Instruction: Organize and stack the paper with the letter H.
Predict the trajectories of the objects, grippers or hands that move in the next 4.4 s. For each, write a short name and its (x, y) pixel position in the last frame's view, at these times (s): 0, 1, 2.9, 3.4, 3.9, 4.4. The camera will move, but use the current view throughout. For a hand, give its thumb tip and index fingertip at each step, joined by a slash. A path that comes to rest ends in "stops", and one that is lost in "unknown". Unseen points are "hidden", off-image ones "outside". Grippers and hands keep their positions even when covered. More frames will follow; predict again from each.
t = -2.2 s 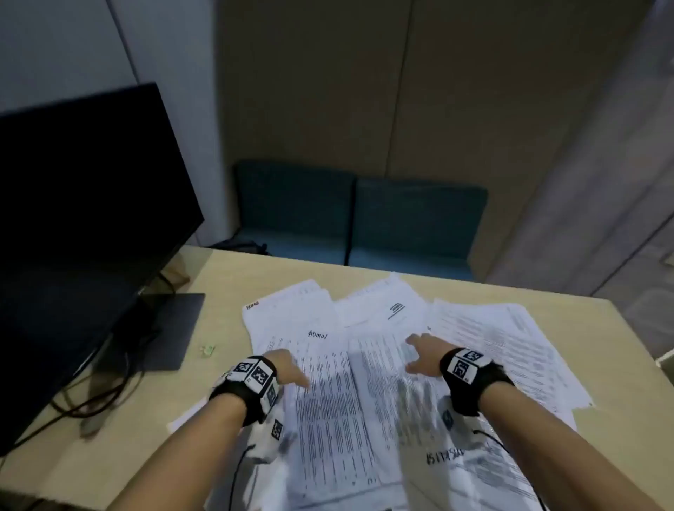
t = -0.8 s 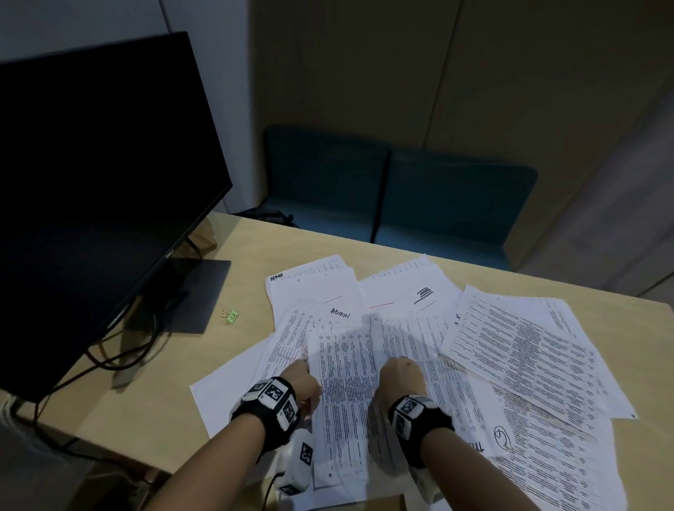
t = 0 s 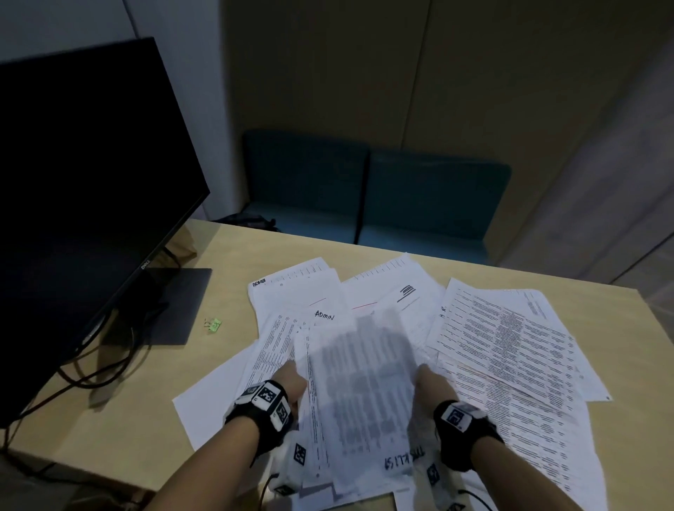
printed sheet marked TASKLIST: (365, 398) (377, 382) (372, 456) (367, 455) (369, 455) hidden
printed sheet marked ADMIN: (280, 348) (297, 374) (374, 381) (369, 379) (370, 384) hidden
sheet with red letter E: (300, 295) (300, 295) (300, 286) (301, 278) (334, 259) (367, 380)
left hand: (296, 384)/(299, 378) (261, 381)/(237, 365) (267, 314)/(263, 318) (264, 268)/(263, 264) (293, 266)/(291, 255) (316, 423)/(307, 415)
right hand: (420, 389)/(421, 380) (417, 376)/(422, 373) (422, 391)/(417, 379) (418, 382)/(414, 377) (422, 331)/(413, 358) (402, 387)/(407, 378)

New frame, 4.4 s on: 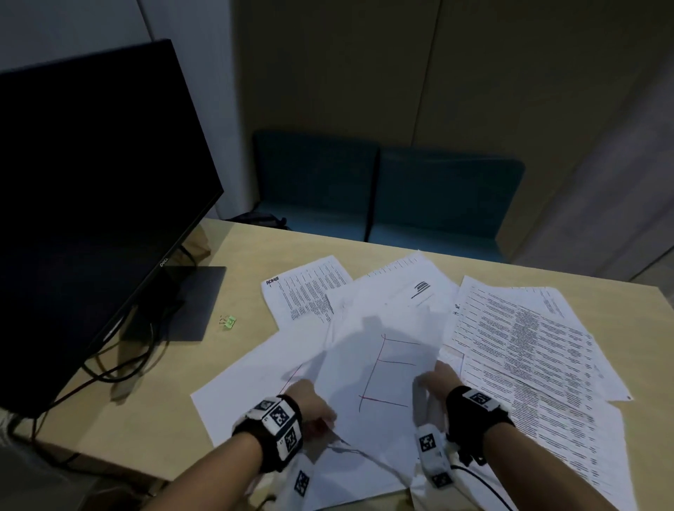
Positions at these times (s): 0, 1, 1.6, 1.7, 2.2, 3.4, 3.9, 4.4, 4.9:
sheet with red letter E: (381, 377) (370, 376) (407, 392) (413, 394) hidden hidden hidden hidden hidden
sheet with red letter A: (300, 363) (291, 345) (351, 323) (359, 347) (380, 378) (382, 383) hidden hidden hidden
sheet with red letter H: (240, 392) hidden hidden hidden (303, 350) (315, 261) (374, 359) (374, 373) (377, 290)
left hand: (332, 418)/(323, 411) (274, 284)/(281, 283) (295, 293)/(297, 296) (301, 323)/(302, 320) (310, 360)/(282, 352) (293, 228)/(299, 226) (318, 324)/(312, 321) (338, 353)/(312, 341) (325, 276)/(323, 266)
right hand: (417, 384)/(422, 376) (421, 384)/(427, 383) (433, 388)/(426, 378) (431, 374)/(426, 378) (424, 382)/(427, 371) (429, 379)/(428, 371) (438, 344)/(423, 372) (416, 376)/(406, 355) (415, 311)/(416, 287)

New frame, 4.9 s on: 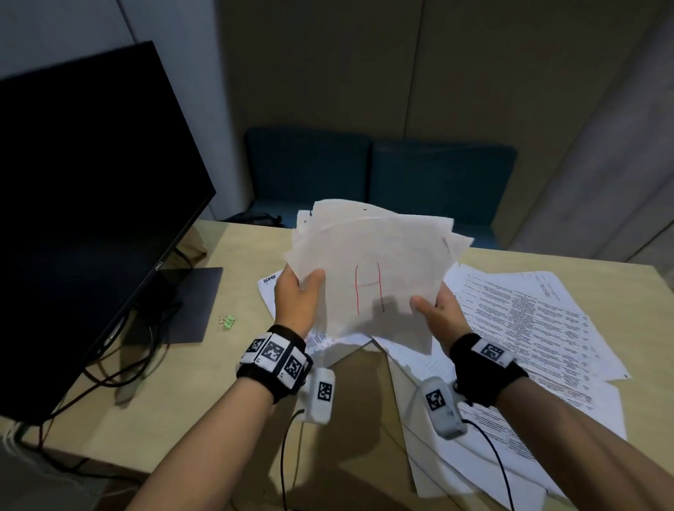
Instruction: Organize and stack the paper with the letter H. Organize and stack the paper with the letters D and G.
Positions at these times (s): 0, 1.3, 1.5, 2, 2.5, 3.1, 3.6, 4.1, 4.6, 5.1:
sheet with red letter H: (371, 282) (381, 273) (393, 300) (395, 337) (413, 356) stops
printed sheet with bold corner heading: (270, 290) (270, 290) (270, 290) (316, 282) (332, 246) (390, 316) (392, 326) (356, 313) (345, 299) (345, 299)
left hand: (319, 272)/(316, 262) (333, 305)/(329, 283) (328, 322)/(313, 309) (317, 340)/(308, 352) (293, 279)/(290, 265) (312, 338)/(313, 335) (344, 369)/(336, 325) (355, 390)/(349, 335) (361, 394)/(351, 336) (360, 393)/(352, 336)
right hand: (410, 301)/(410, 278) (414, 305)/(410, 291) (442, 315)/(435, 307) (439, 359)/(442, 350) (439, 360)/(443, 350) (440, 321)/(436, 336) (398, 356)/(406, 343) (450, 341)/(455, 313) (457, 339)/(463, 320) (440, 327)/(456, 316)

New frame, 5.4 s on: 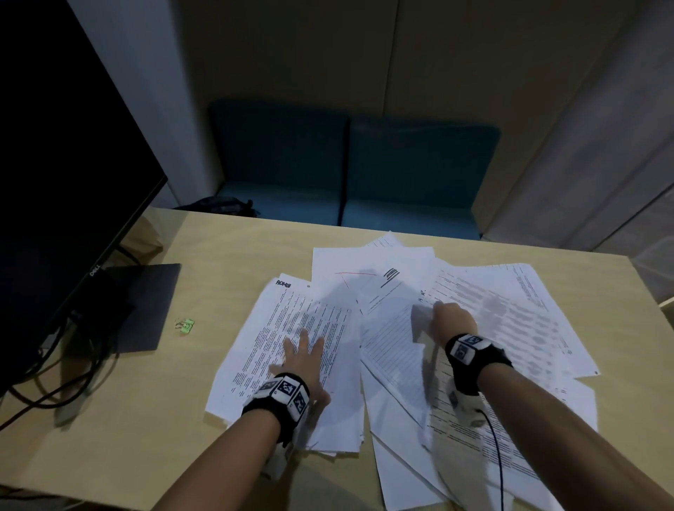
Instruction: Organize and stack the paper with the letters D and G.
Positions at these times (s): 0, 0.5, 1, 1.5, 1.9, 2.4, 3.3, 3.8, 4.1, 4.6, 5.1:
printed sheet with bold corner heading: (284, 342) (284, 342) (284, 342) (284, 342) (284, 342) (284, 342) (284, 342) (284, 342) (284, 342) (208, 366) hidden
printed table sheet marked I.T.: (495, 321) (391, 358) (364, 361) (359, 365) (331, 376) (343, 450) (330, 444) (323, 452) hidden hidden hidden
printed table sheet: (479, 421) (479, 421) (483, 414) (473, 398) (402, 340) (353, 361) (344, 363) (336, 365) (336, 419) hidden hidden
form sheet marked H.R.: (392, 332) (392, 332) (392, 332) (392, 332) (392, 332) (392, 332) (420, 340) (425, 242) (345, 326) (318, 368) (301, 360)
left hand: (330, 401)/(321, 340) (398, 364)/(378, 320) (305, 347)/(308, 333) (298, 351)/(305, 334) (295, 358)/(306, 351) (312, 360)/(311, 340) (289, 357)/(290, 338) (278, 365)/(279, 340) (284, 360)/(285, 345) (271, 361)/(260, 335) (251, 350)/(236, 330)
right hand: (440, 320)/(440, 320) (396, 319)/(387, 317) (458, 373)/(460, 330) (462, 334)/(465, 344) (453, 288)/(450, 285) (394, 322)/(402, 309) (460, 319)/(457, 320) (497, 238)/(493, 242) (413, 327)/(413, 327) (378, 365)/(375, 366) (351, 368)/(354, 354)

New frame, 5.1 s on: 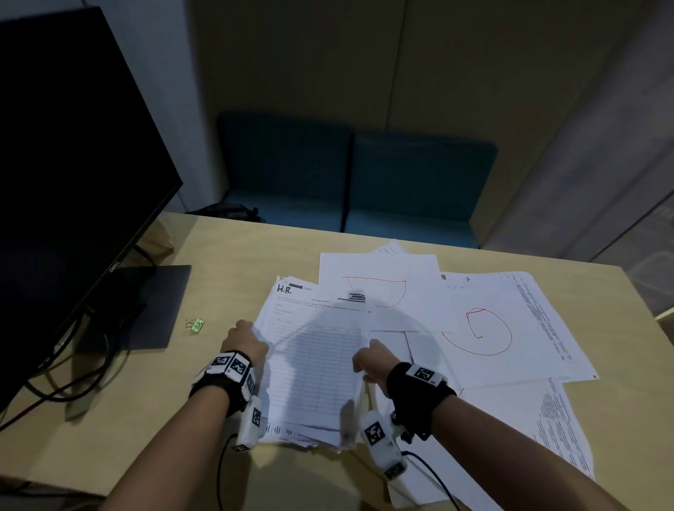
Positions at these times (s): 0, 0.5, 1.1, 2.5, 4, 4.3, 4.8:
form sheet marked H.R.: (312, 358) (275, 310) stops
sheet with red letter D: (381, 287) (381, 287) (381, 287) (331, 358) (306, 346) stops
sheet with red letter G: (479, 330) (479, 330) (483, 324) (477, 337) (398, 380) (392, 391) (399, 402)
sheet with red letter I: (453, 453) (453, 453) (453, 453) (453, 453) (453, 453) (494, 424) (490, 421)
left hand: (261, 348)/(246, 329) (285, 356)/(269, 314) (307, 380)/(295, 328) (269, 334)/(270, 330) (362, 351)/(370, 344) (361, 359)/(365, 351) (368, 373)/(367, 361)
right hand: (360, 367)/(362, 355) (390, 331)/(396, 318) (422, 328)/(449, 324) (409, 356)/(436, 330) (464, 320)/(466, 327) (503, 393)/(501, 368) (503, 403)/(504, 377)

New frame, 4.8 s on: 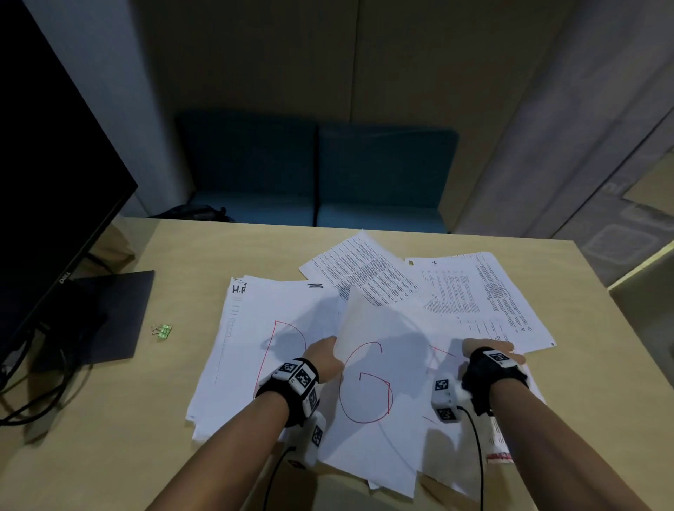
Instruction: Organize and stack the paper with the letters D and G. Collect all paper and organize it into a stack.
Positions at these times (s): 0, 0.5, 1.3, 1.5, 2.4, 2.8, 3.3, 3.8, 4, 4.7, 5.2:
sheet with red letter G: (371, 387) (373, 388) (348, 268) (304, 289) (247, 363) (252, 350) stops
sheet with red letter I: (442, 392) (440, 370) (364, 169) (339, 207) hidden hidden hidden hidden hidden hidden hidden
sheet with red letter F: (382, 469) (382, 469) (382, 469) (382, 469) (382, 469) (382, 469) (393, 392) (388, 464) (382, 473) hidden hidden
printed sheet with red label: (498, 437) (498, 437) (498, 437) (498, 437) (498, 437) (483, 371) (465, 381) (397, 378) (396, 384) (379, 285) (285, 311)
left hand: (340, 362)/(340, 350) (347, 365)/(340, 347) (314, 272)/(308, 259) (291, 290)/(273, 273) (229, 351)/(212, 326) (322, 343)/(315, 334) (359, 364)/(348, 361) (366, 368)/(354, 367) (352, 369)/(347, 353) (317, 274)/(318, 269) (264, 317)/(255, 308)
right hand: (470, 377)/(470, 353) (441, 346)/(450, 348) (399, 241)/(395, 227) (358, 262)/(362, 240) (329, 342)/(332, 314) (409, 336)/(428, 324) (458, 363)/(516, 356) (417, 377)/(452, 345) (417, 367)/(454, 342) (404, 288)/(409, 267) (350, 302)/(361, 283)

